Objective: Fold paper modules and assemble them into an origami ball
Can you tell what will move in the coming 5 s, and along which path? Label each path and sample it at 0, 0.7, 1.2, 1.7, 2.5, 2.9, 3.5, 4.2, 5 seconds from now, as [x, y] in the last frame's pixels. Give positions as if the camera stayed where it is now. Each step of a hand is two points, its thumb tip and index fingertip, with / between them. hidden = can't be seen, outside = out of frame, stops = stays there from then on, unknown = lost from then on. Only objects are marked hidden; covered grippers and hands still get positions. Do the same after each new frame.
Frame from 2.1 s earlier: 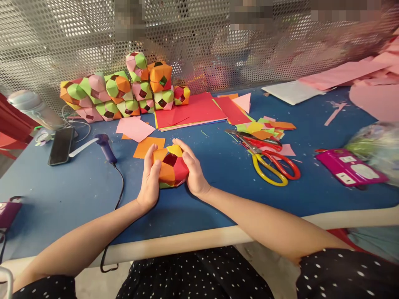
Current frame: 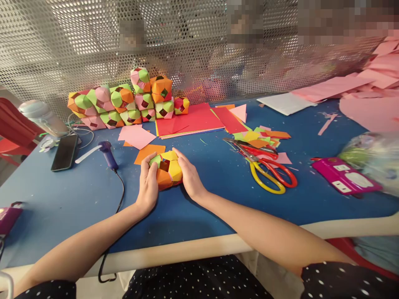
multicolored origami ball: [166, 170] [167, 168] [166, 169] [167, 169] [170, 163] [168, 159] [171, 141] [174, 132] [174, 134]
right hand: [179, 156]/[171, 148] [182, 155]/[176, 144] [178, 159]/[172, 149] [180, 154]/[172, 148] [189, 149]/[181, 143] [183, 144]/[178, 139] [185, 123]/[173, 124] [181, 122]/[179, 115] [182, 122]/[175, 123]

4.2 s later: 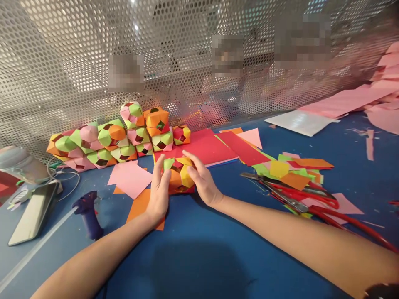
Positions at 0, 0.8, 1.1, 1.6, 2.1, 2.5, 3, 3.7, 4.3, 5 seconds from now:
multicolored origami ball: [179, 175] [179, 179] [180, 179] [179, 179] [181, 182] [180, 186] [215, 213] [208, 230] [215, 242] [215, 247]
left hand: [167, 169]/[165, 156] [168, 170]/[171, 163] [169, 169]/[172, 162] [171, 171]/[171, 163] [161, 171]/[165, 160] [159, 170]/[166, 163] [166, 219]/[174, 197] [192, 227]/[188, 197] [199, 251]/[200, 217] [205, 251]/[203, 218]
right hand: [188, 165]/[182, 152] [188, 164]/[179, 162] [186, 162]/[180, 160] [187, 165]/[179, 159] [184, 157]/[178, 154] [184, 170]/[178, 160] [244, 245]/[238, 201] [227, 220]/[214, 188] [233, 223]/[214, 191] [235, 244]/[213, 206]

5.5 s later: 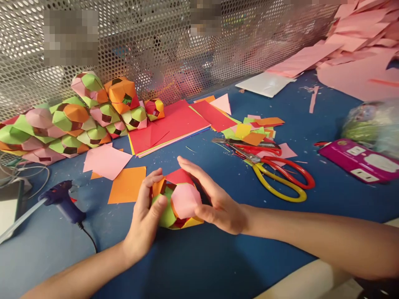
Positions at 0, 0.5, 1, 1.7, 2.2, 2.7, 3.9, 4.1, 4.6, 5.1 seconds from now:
multicolored origami ball: [178, 200] [167, 197] [175, 211] [183, 189] [171, 199] [172, 196] [176, 203] stops
left hand: [161, 194]/[164, 179] [139, 169]/[159, 171] [153, 174]/[170, 180] [169, 186]/[156, 161] [150, 166]/[160, 165] [155, 176]/[157, 168] [161, 187]/[167, 177] [161, 188]/[168, 177] unknown
right hand: [192, 217]/[180, 166] [184, 241]/[178, 175] [187, 260]/[171, 191] [190, 169]/[184, 148] [180, 229]/[172, 165] [175, 221]/[173, 175] [187, 198]/[176, 181] [186, 198]/[176, 181] [187, 198]/[174, 185] [189, 197]/[177, 186]

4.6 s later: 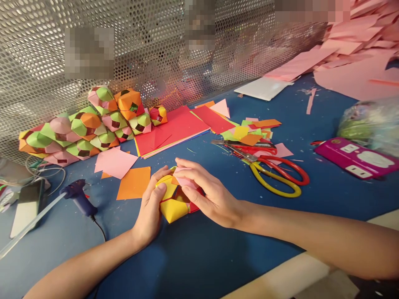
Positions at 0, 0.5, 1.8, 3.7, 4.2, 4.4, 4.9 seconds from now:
multicolored origami ball: [176, 195] [177, 197] [177, 196] [174, 187] stops
right hand: [186, 189]/[174, 178] [187, 188]/[177, 179] [185, 188]/[176, 179] [178, 192]/[173, 160] [180, 203]/[171, 163] [178, 203]/[172, 163] unknown

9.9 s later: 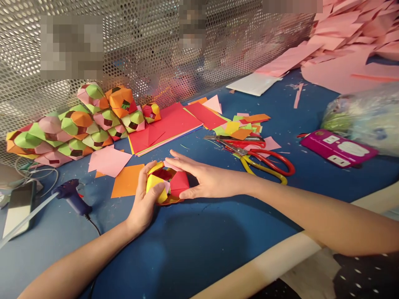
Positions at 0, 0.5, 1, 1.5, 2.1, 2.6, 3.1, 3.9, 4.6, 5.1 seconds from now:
right hand: [180, 201]/[163, 161] [178, 201]/[162, 162] [178, 201]/[163, 161] [176, 198]/[164, 160] [177, 199]/[164, 161] [177, 199]/[164, 162] [172, 193]/[166, 157] [176, 191]/[168, 157] stops

